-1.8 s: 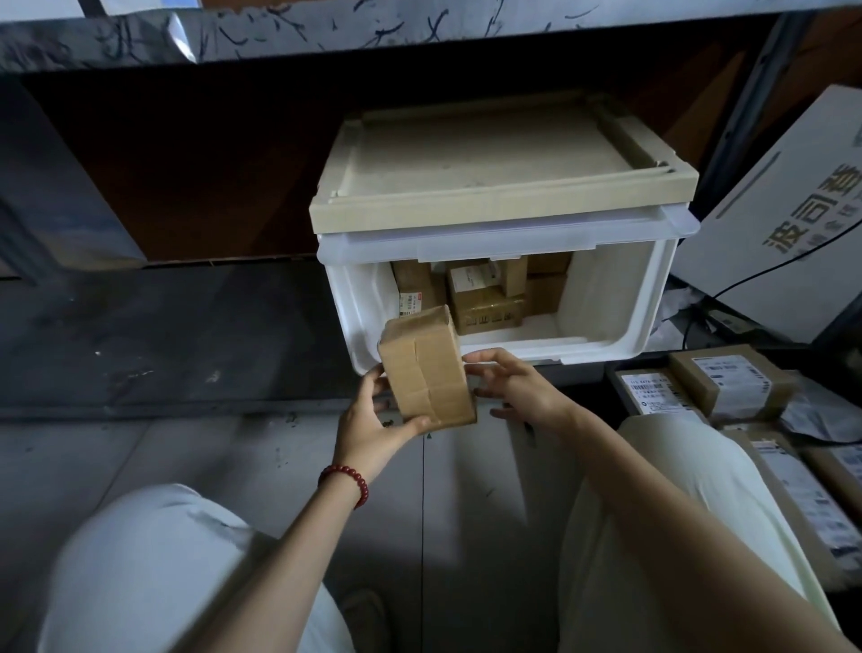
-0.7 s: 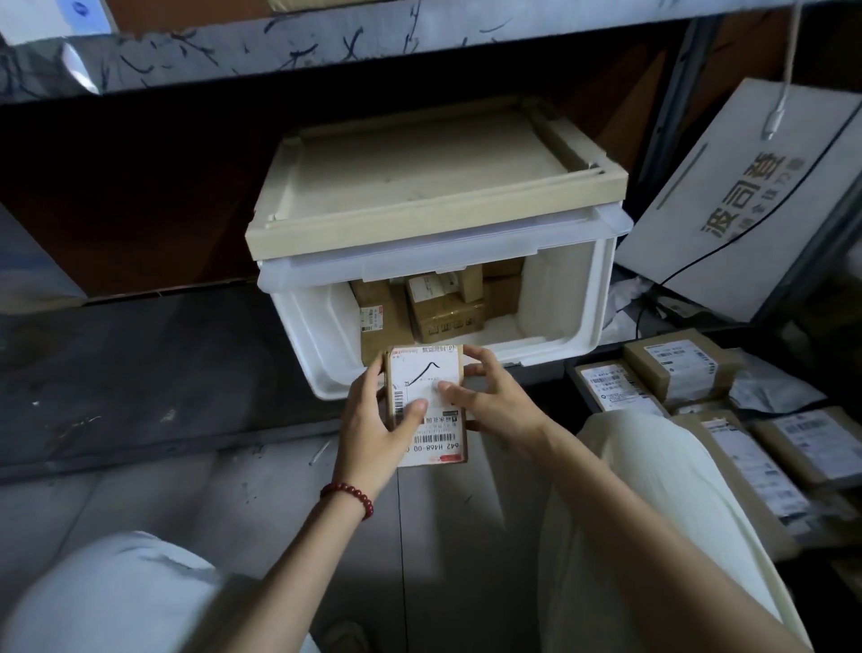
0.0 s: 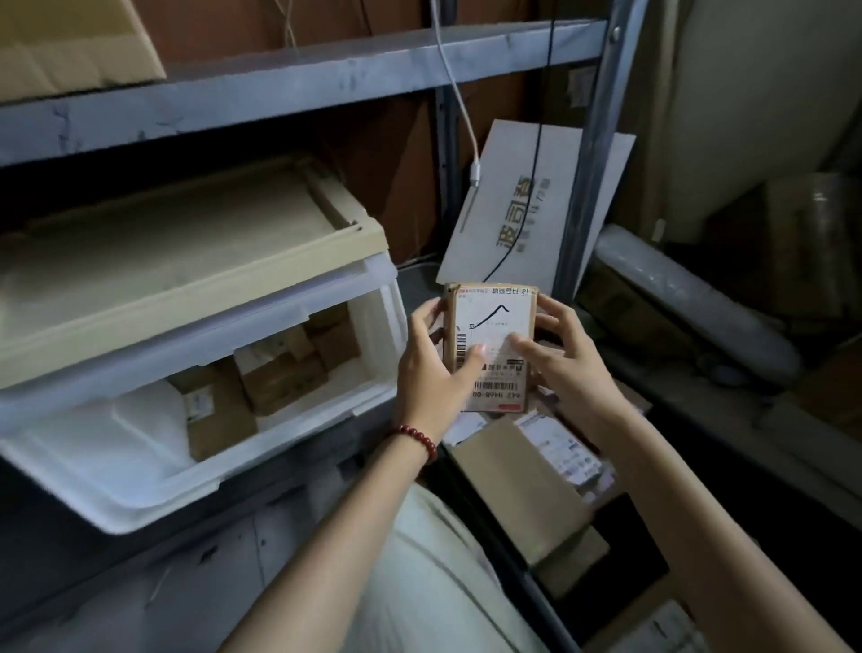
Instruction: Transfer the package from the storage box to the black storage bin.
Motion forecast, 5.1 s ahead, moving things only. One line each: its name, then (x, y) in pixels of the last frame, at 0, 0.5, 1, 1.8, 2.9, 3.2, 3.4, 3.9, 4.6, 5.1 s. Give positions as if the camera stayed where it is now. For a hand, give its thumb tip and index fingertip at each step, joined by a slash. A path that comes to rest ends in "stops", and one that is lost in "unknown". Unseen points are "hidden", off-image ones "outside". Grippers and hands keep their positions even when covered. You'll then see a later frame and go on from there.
small box with black squiggle on its label: (489, 347) (581, 414) (570, 341) (550, 347) (563, 342) stops
oblong cardboard box with wraparound label: (296, 343) (296, 343) (296, 343) (296, 343) (296, 343) (296, 343) (296, 343) (296, 343) (296, 343) (264, 350)
left hand: (482, 346)/(443, 298) (581, 401)/(551, 365) (590, 350)/(559, 309) (571, 352)/(534, 328) (306, 435)/(282, 413) (165, 509)/(143, 487) (199, 484)/(190, 448) (221, 420)/(196, 392) (275, 357)/(257, 332) (270, 340)/(244, 341)
right hand: (515, 329)/(528, 296) (601, 411)/(622, 378) (595, 332)/(600, 329) (568, 336)/(573, 328) (321, 399)/(341, 372) (221, 457)/(258, 411) (219, 451)/(252, 414) (264, 390)/(302, 357) (316, 356)/(321, 323) (304, 374)/(286, 360)

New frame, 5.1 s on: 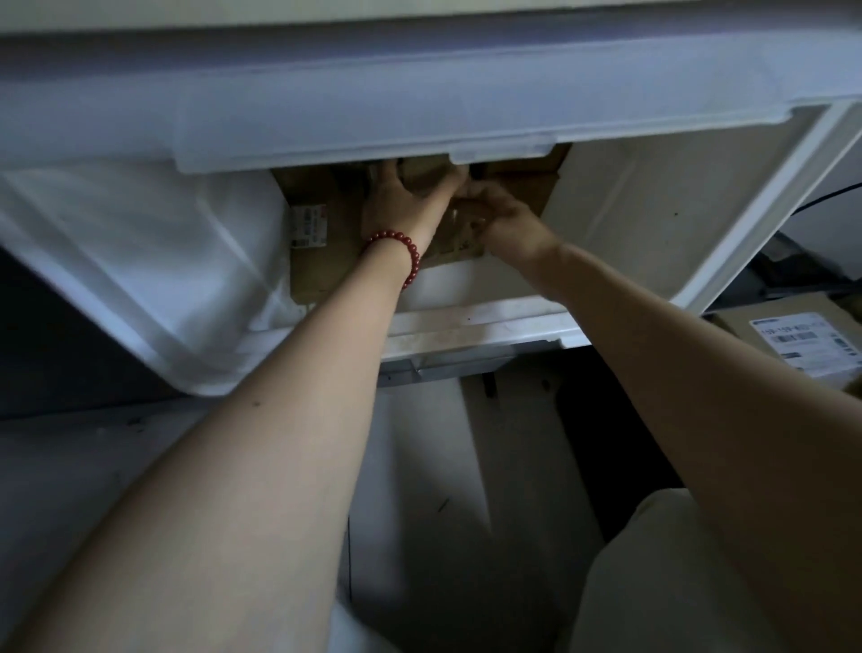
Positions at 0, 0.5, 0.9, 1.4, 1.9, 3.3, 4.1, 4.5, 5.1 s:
oblong cardboard box with wraparound label: (431, 179) (466, 230) (461, 306) (357, 467) (357, 392) (785, 333) outside outside outside
left hand: (458, 165)/(406, 152) (450, 212)/(409, 192) (401, 325)/(325, 300) (199, 468)/(148, 454) (215, 460)/(141, 396) outside/(782, 245) outside outside outside/(842, 395)
right hand: (486, 242)/(458, 208) (487, 240)/(522, 230) (511, 327)/(568, 258) (432, 502)/(468, 415) (446, 407)/(492, 353) outside outside outside outside

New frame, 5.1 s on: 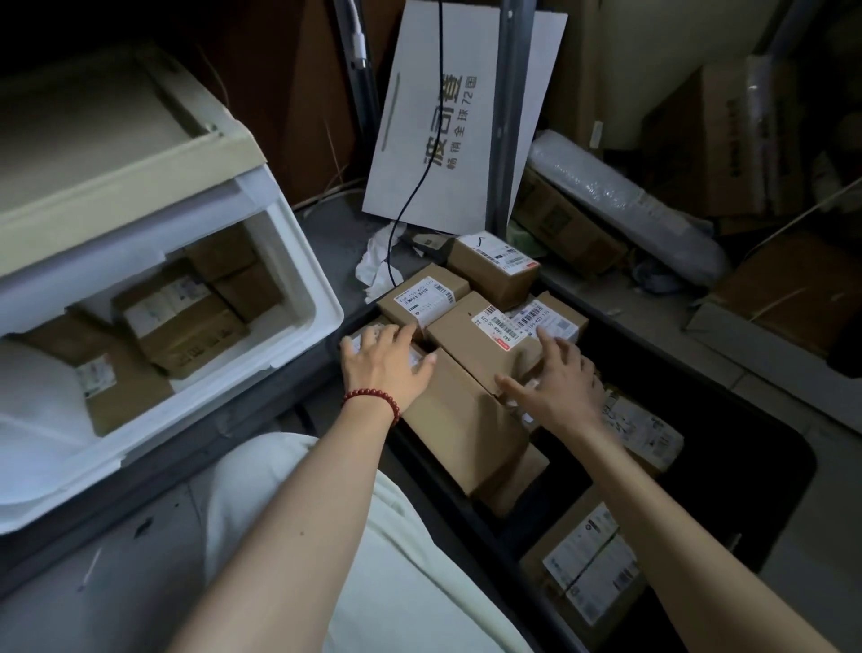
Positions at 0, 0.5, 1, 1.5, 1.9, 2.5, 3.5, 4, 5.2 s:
taped brown box with white and blue label: (179, 320) (179, 320) (179, 320) (179, 320) (179, 320) (167, 314) (111, 364) (89, 425) (52, 509)
left hand: (430, 350)/(409, 319) (256, 364)/(219, 335) (7, 475)/outside (84, 441)/(49, 408) (134, 369)/(106, 345) (184, 339)/(163, 348) (60, 360)/(34, 366) (63, 465)/(20, 459) (46, 553)/outside
right hand: (497, 373)/(543, 322) (279, 369)/(303, 323) (100, 434)/(137, 371) (158, 386)/(194, 339) (181, 355)/(209, 312) (185, 350)/(223, 297) (132, 340)/(177, 323) (149, 434)/(196, 403) (193, 522)/(179, 448)

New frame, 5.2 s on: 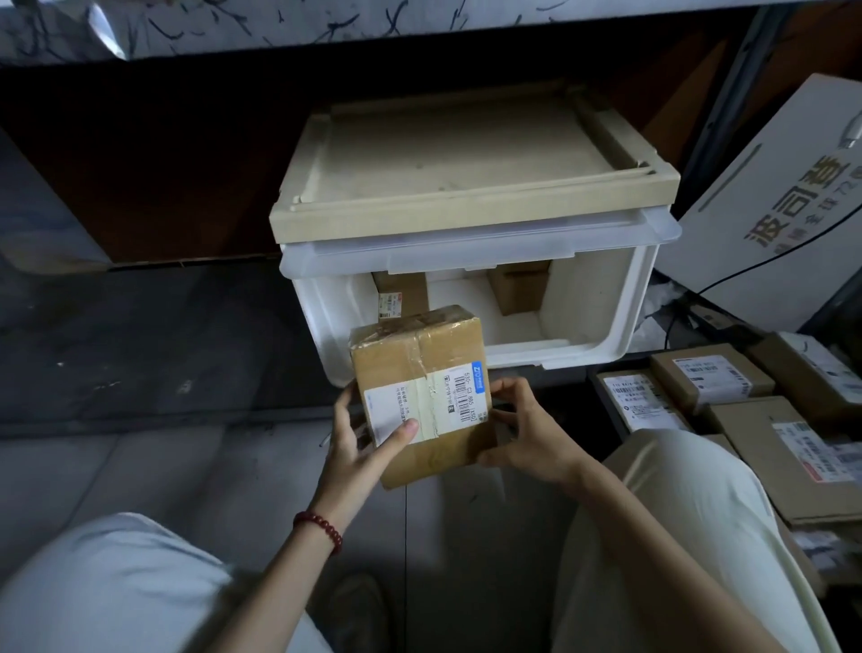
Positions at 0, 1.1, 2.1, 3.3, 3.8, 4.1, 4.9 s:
taped brown box with white and blue label: (423, 396) (455, 353) outside outside outside outside hidden
left hand: (418, 424)/(366, 378) (423, 409)/(383, 343) outside outside outside (719, 395)/(704, 371) (418, 368)/(404, 343)
right hand: (476, 460)/(485, 397) (477, 421)/(494, 336) outside outside outside (720, 415)/(739, 408) (461, 350)/(483, 319)

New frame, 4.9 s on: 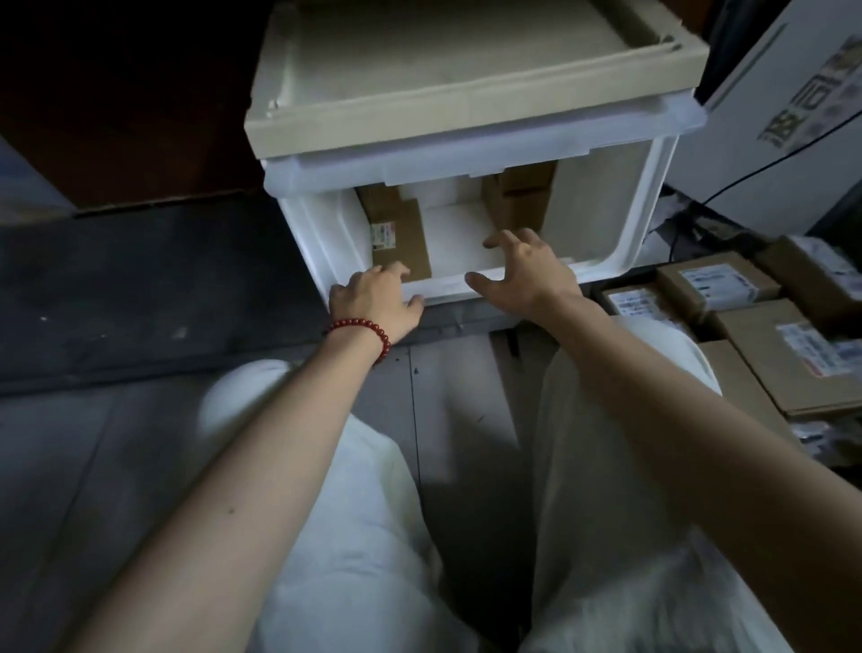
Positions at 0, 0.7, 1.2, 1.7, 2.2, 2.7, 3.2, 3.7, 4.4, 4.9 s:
flat cardboard box with red and white label: (400, 242) (400, 242) (400, 242) (401, 236) (413, 234) (449, 233) (461, 277) (419, 278) (420, 290) (420, 293)
left hand: (422, 290)/(405, 267) (415, 259)/(392, 228) (412, 262)/(388, 242) unknown
right hand: (467, 268)/(488, 235) (438, 269)/(462, 240) (429, 258)/(447, 243) (420, 268)/(433, 268) (433, 242)/(434, 246) (499, 233)/(497, 237) (539, 258)/(530, 255) (482, 275)/(499, 236) (460, 289)/(483, 233) (476, 250)/(490, 252)

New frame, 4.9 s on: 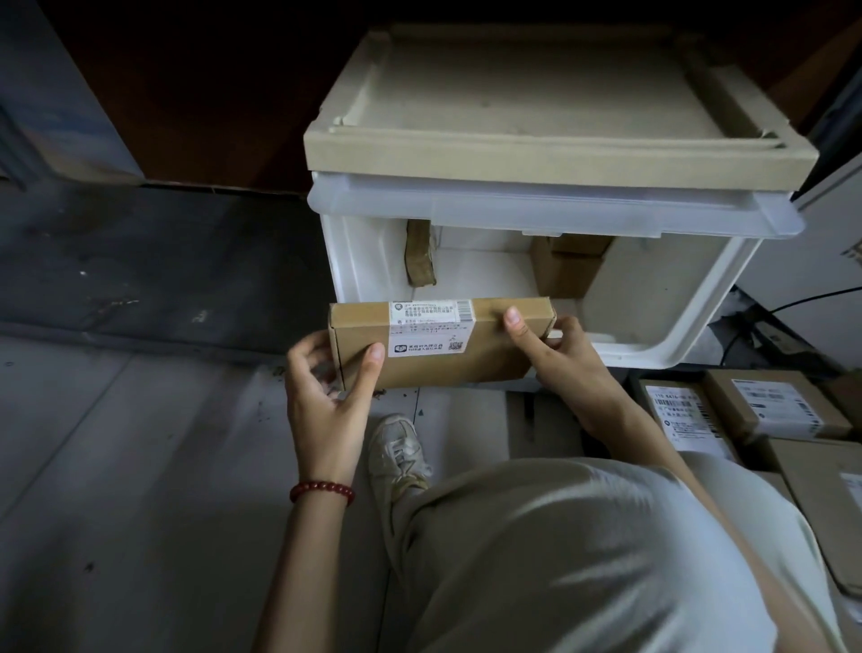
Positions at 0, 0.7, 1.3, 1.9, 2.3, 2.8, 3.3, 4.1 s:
flat cardboard box with red and white label: (442, 341) (464, 406) (502, 352) outside outside outside outside outside
left hand: (379, 350)/(334, 330) (466, 387)/(428, 347) (457, 391)/(426, 344) (834, 301)/(742, 245) outside outside outside outside
right hand: (512, 314)/(527, 314) (514, 376)/(517, 336) (579, 313)/(584, 311) outside outside outside outside outside

